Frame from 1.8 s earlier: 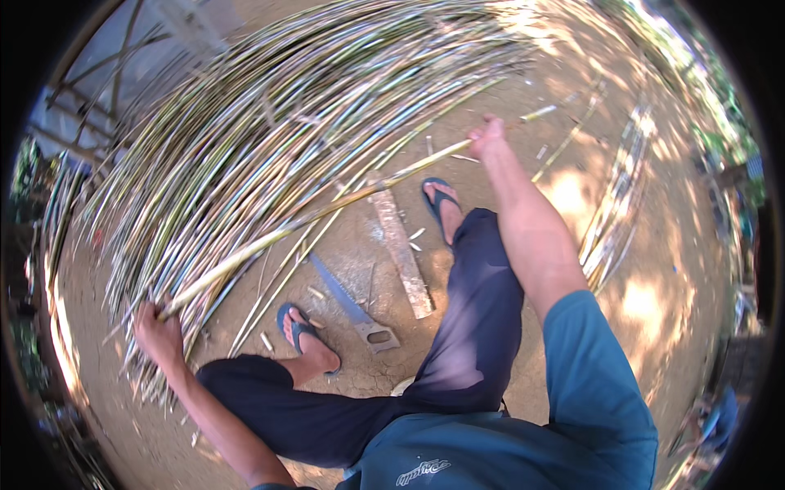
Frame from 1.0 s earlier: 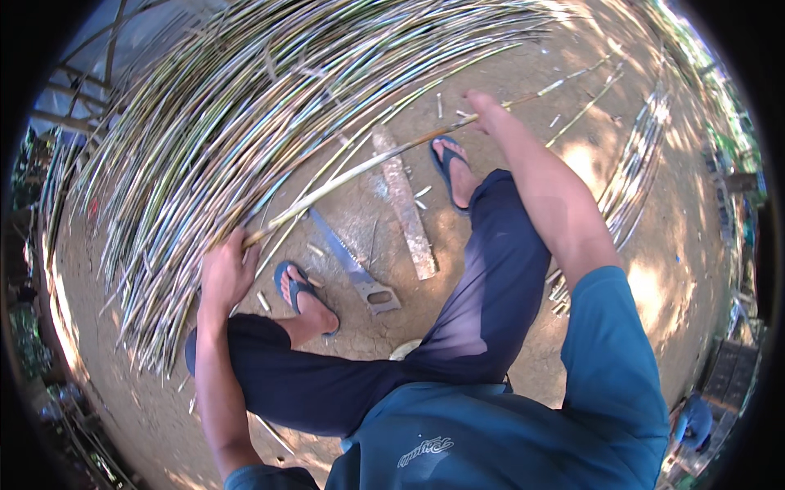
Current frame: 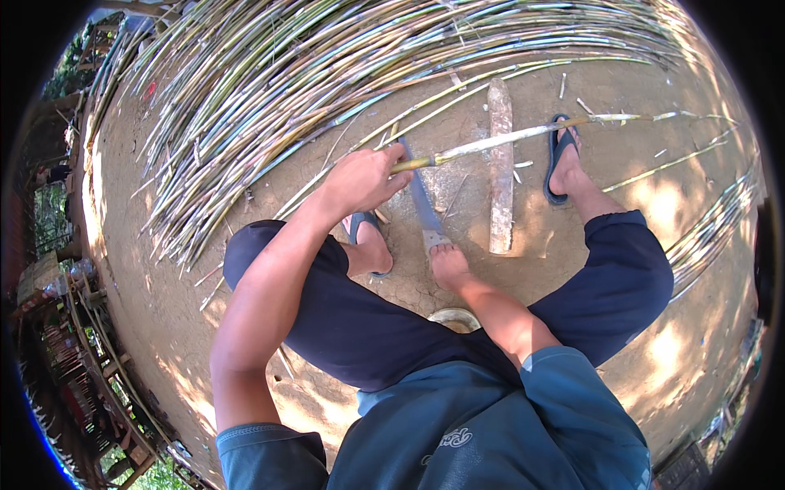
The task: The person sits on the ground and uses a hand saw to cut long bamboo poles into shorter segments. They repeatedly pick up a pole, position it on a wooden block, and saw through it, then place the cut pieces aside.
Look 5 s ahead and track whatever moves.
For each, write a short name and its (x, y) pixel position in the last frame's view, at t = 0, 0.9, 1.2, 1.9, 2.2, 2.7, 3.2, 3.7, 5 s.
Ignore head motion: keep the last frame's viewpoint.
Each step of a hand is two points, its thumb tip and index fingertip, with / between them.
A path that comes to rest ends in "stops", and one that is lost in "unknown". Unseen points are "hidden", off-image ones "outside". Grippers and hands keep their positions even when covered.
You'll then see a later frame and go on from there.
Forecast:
thick pale bamboo pole: (546, 129) (554, 127) (570, 131) (561, 148) (564, 145) (536, 116) (560, 117) (541, 113) (538, 112)
hand saw with wooden handle: (428, 218) (508, 310) (497, 309) (465, 293) (471, 293) (428, 275) (459, 274) (447, 264) (439, 226)
left hand: (404, 177)/(396, 165) (411, 175)/(396, 169) (415, 182)/(401, 173) (422, 192)/(416, 185) (425, 182)/(416, 175) (354, 158)/(339, 147) (402, 155)/(382, 147) (374, 152)/(359, 151) (388, 155)/(371, 156)
right hand: (434, 266)/(437, 253) (506, 389)/(511, 383) (498, 388)/(503, 382) (475, 351)/(485, 356) (475, 345)/(491, 354) (437, 350)/(459, 345) (457, 350)/(477, 353) (457, 330)/(465, 335) (449, 296)/(457, 306)

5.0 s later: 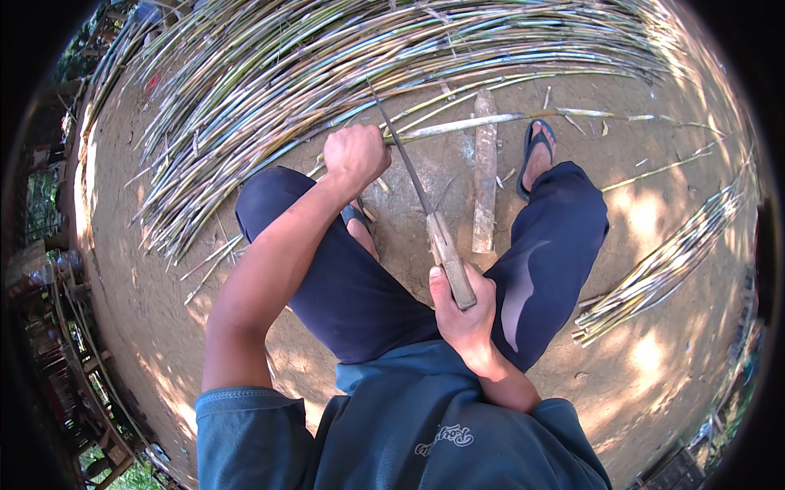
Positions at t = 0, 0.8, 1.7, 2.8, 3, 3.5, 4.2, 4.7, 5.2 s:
thick pale bamboo pole: (521, 115) (529, 111) (535, 112) (540, 120) (536, 117) (542, 111) (546, 122) stops
hand saw with wooden handle: (427, 206) (439, 251) (440, 228) (439, 194) (436, 200) (460, 251) (438, 149) (448, 200) (464, 247)
left hand: (383, 149)/(366, 149) (372, 140)/(366, 143) (382, 137)/(372, 139) (384, 141)/(380, 141) (382, 135)/(380, 135) (386, 130)/(383, 129) (397, 136)/(393, 134) (393, 137)/(389, 133) (391, 135)/(386, 130)
right hand: (435, 271)/(442, 283) (444, 312)/(450, 318) (447, 289)/(448, 281) (444, 262)/(445, 265) (444, 266)/(446, 269) (460, 304)/(461, 295) (449, 234)/(452, 243) (453, 258)/(457, 261) (467, 298)/(468, 292)

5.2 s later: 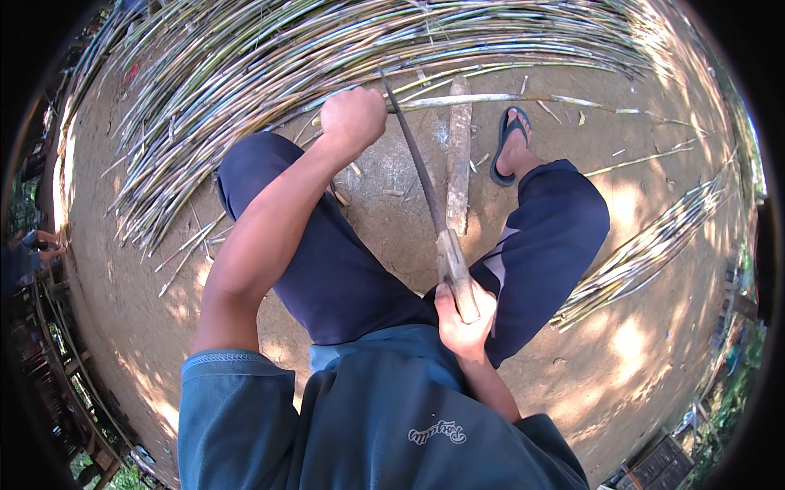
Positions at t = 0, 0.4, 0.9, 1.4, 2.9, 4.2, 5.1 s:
thick pale bamboo pole: (521, 97) (521, 94) (529, 94) (528, 109) (538, 121) (550, 147) (526, 151)
hand saw with wooden handle: (437, 218) (432, 204) (441, 197) (414, 147) (431, 152) (440, 119) (434, 244)
left hand: (366, 111)/(361, 108) (366, 113)/(362, 113) (371, 118)/(365, 118) (370, 133)/(366, 131) (395, 168)/(376, 163) (384, 211)/(358, 209) (388, 204)/(366, 205)
right hand: (441, 270)/(441, 263) (438, 256)/(439, 253) (442, 257)/(444, 253) (425, 217)/(429, 224) (440, 223)/(445, 232) (422, 193)/(431, 175) (440, 307)/(450, 315)

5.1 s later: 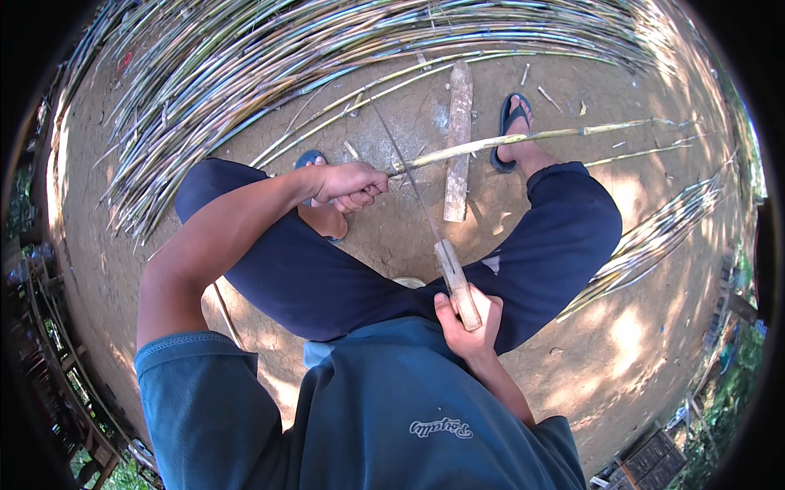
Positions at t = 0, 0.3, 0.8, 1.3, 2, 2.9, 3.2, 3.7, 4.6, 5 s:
hand saw with wooden handle: (433, 228) (425, 239) (426, 238) (429, 246) (410, 196) (408, 198) (404, 190) (412, 213) (459, 161) (438, 176)
left hand: (384, 188)/(361, 189) (383, 187)/(362, 187) (383, 186)/(362, 185) (379, 184)/(356, 183) (383, 188)/(362, 186) (381, 185)/(358, 182) (381, 189)/(357, 184) (377, 179)/(354, 178) (381, 175)/(370, 173) (388, 177)/(376, 184)
right hand: (439, 294)/(450, 302) (436, 306)/(449, 317) (441, 307)/(445, 308) (443, 312)/(450, 314) (429, 271)/(441, 276) (426, 267)/(434, 265) (422, 253)/(434, 262) (428, 278)/(438, 281) (453, 232)/(466, 245) (439, 240)/(451, 250)

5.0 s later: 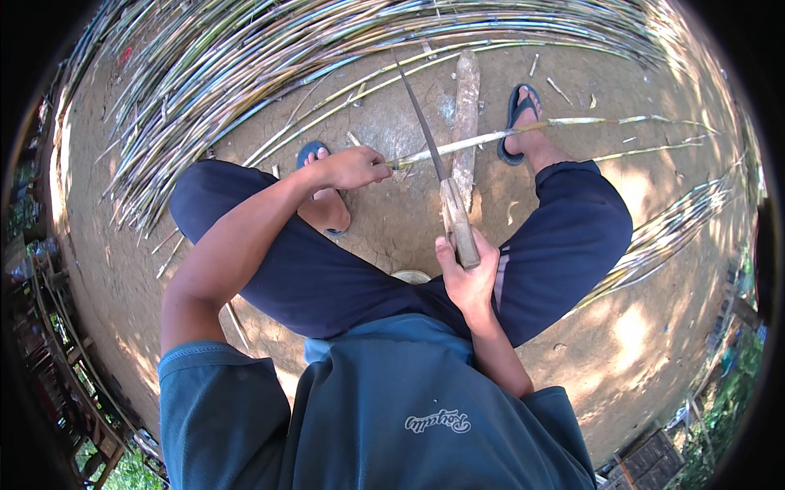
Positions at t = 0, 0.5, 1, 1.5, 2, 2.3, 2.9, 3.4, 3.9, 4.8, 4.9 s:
thick pale bamboo pole: (527, 127) (516, 130) (509, 115) (582, 108) (694, 208) (702, 255) (664, 278) hidden hidden hidden hidden
hand saw with wooden handle: (442, 171) (436, 100) (414, 108) (557, 103) (660, 211) (684, 274) (639, 293) (631, 308) (592, 297) hidden hidden
thin yellowish bamboo pole: (396, 66) (396, 66) (396, 66) (396, 66) (396, 66) (396, 66) (396, 66) (396, 66) (396, 66) (396, 66) (328, 75)
short green bamboo offcut: hidden hidden (343, 172) (421, 110) (597, 244) (617, 299) (610, 294) (387, 109) (361, 162) (337, 175) (337, 175)
left hand: (391, 170)/(378, 177) (382, 169)/(362, 178) (347, 150)/(334, 145) (440, 124)/(421, 136) (607, 255)/(584, 262) (630, 308)/(611, 311) (607, 305)/(609, 295) (382, 113)/(386, 109) (360, 174)/(360, 164) (260, 163)/(254, 152) (274, 151)/(271, 144)
right hand: (441, 238)/(453, 249) (425, 154)/(436, 135) (419, 163)/(428, 149) (504, 125)/(519, 134) (639, 196)/(641, 209) (658, 255)/(664, 271) (624, 287)/(627, 289) (611, 306)/(611, 308) (582, 285)/(586, 291) (517, 112)/(522, 117) (525, 105)/(529, 110)

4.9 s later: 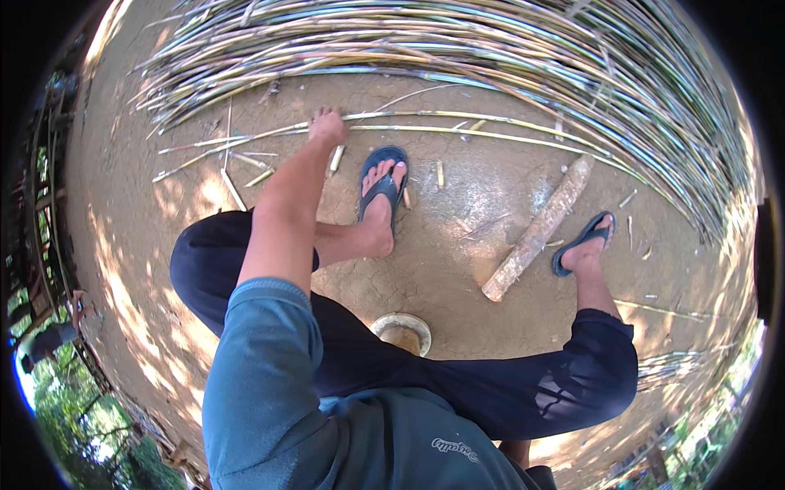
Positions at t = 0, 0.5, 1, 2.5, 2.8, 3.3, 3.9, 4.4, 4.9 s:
hand saw with wooden handle: hidden hidden (604, 419) (668, 306) (689, 281) (643, 218) (636, 229) (600, 296) (493, 332)
thin yellowish bamboo pole: (478, 118) (535, 124) (629, 262) (512, 219) (572, 170) (598, 206) (601, 228) (596, 246) (591, 254)
left hand: (341, 122)/(340, 111) (337, 115)/(341, 106) (360, 113)/(363, 94) (242, 52)/(241, 49) (359, 12)/(337, 15) (504, 163)/(515, 147) (506, 193)/(504, 172) (460, 186)/(458, 172) (467, 200)/(453, 179)
right hand: (599, 235)/(598, 239) (587, 311)/(586, 310) (605, 408)/(606, 405) (658, 283)/(660, 288) (676, 273)/(675, 271) (584, 238)/(605, 235) (594, 233)/(606, 231) (560, 349)/(552, 338) (471, 384)/(471, 388)

